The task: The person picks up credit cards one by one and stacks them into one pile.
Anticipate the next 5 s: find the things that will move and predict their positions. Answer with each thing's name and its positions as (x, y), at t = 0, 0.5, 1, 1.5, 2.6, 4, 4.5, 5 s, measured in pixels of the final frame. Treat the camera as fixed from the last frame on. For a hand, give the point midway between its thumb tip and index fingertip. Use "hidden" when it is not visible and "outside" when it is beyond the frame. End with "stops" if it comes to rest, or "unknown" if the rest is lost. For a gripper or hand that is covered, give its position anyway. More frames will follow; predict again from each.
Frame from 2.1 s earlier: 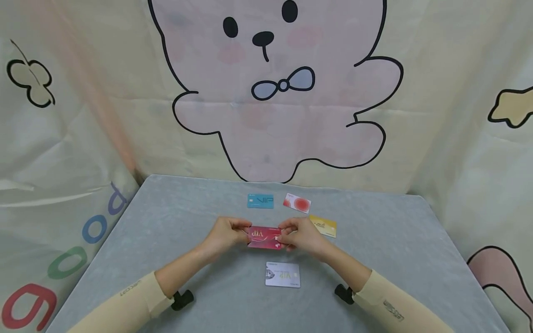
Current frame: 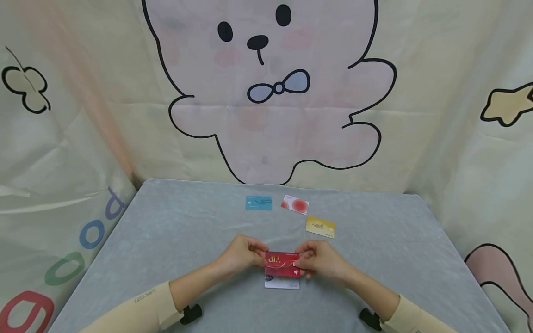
red VIP card: (282, 265) (283, 269) (282, 274) stops
left hand: (273, 258) (274, 264) (274, 269) (273, 271) (272, 272) (274, 244) (280, 226) (295, 213)
right hand: (298, 260) (299, 266) (297, 271) (297, 273) (296, 274) (309, 252) (318, 242) (331, 222)

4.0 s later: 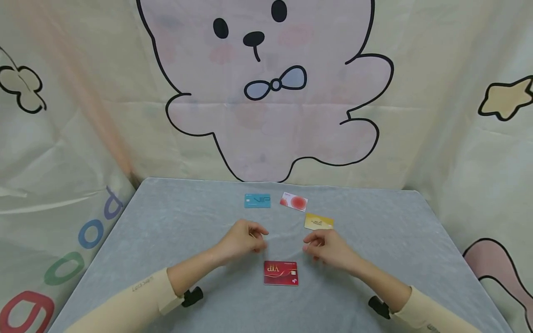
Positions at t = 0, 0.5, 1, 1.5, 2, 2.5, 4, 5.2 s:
left hand: (272, 242) (278, 224) (293, 210) (301, 210) (308, 209) (312, 211) (313, 221) (310, 219)
right hand: (307, 249) (316, 239) (329, 219) (340, 211) (342, 209) (341, 213) (334, 228) (333, 225)

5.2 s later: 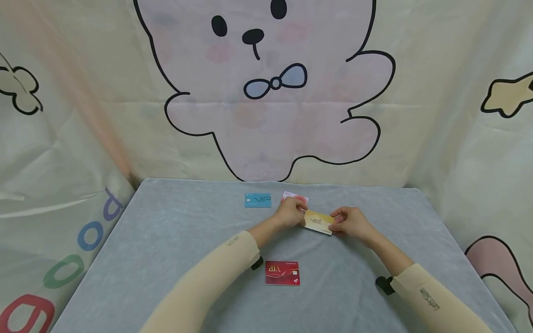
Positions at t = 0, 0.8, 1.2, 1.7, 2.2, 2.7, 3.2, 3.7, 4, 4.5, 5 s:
yellow card: (319, 222) (313, 221) (310, 224) (304, 227) (299, 230) (294, 235) (291, 240) (287, 247) (284, 253) (282, 260) (282, 266)
left hand: (311, 218) (306, 217) (302, 221) (297, 223) (291, 226) (286, 231) (282, 235) (278, 243) (277, 248) (275, 258) (274, 263)
right hand: (334, 224) (329, 221) (325, 224) (320, 228) (314, 231) (310, 235) (306, 238) (302, 245) (299, 250) (297, 258) (297, 263)

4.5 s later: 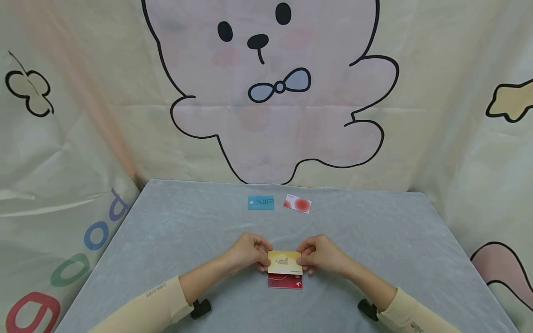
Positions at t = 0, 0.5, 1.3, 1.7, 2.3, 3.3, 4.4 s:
yellow card: (285, 263) (285, 268) (284, 272) stops
left hand: (277, 260) (276, 266) (276, 271) stops
right hand: (300, 260) (299, 266) (300, 271) stops

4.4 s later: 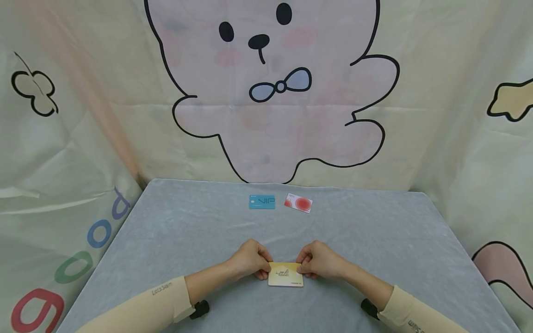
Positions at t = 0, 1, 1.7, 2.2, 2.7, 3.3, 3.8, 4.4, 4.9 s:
left hand: (275, 271) (259, 223) (252, 205) (252, 196) (255, 196) (254, 199) stops
right hand: (301, 270) (300, 229) (292, 209) (286, 202) (280, 199) stops

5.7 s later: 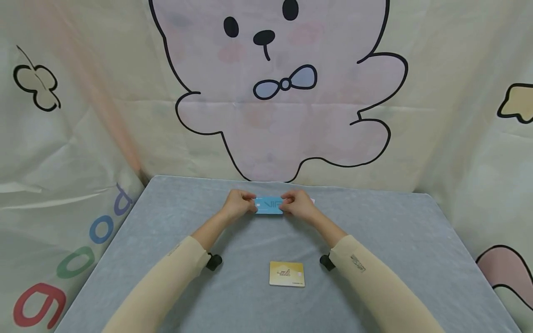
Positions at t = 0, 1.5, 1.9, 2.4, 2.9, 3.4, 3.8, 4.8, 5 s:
blue VIP card: (269, 205) (278, 220) (280, 226) (283, 234) (284, 241) (285, 250) (285, 254) (287, 266) (287, 268)
left hand: (260, 204) (268, 218) (269, 224) (273, 230) (274, 238) (275, 246) (276, 252) (277, 264) (277, 265)
right hand: (283, 203) (293, 218) (295, 225) (298, 233) (301, 240) (301, 247) (301, 252) (303, 265) (302, 267)

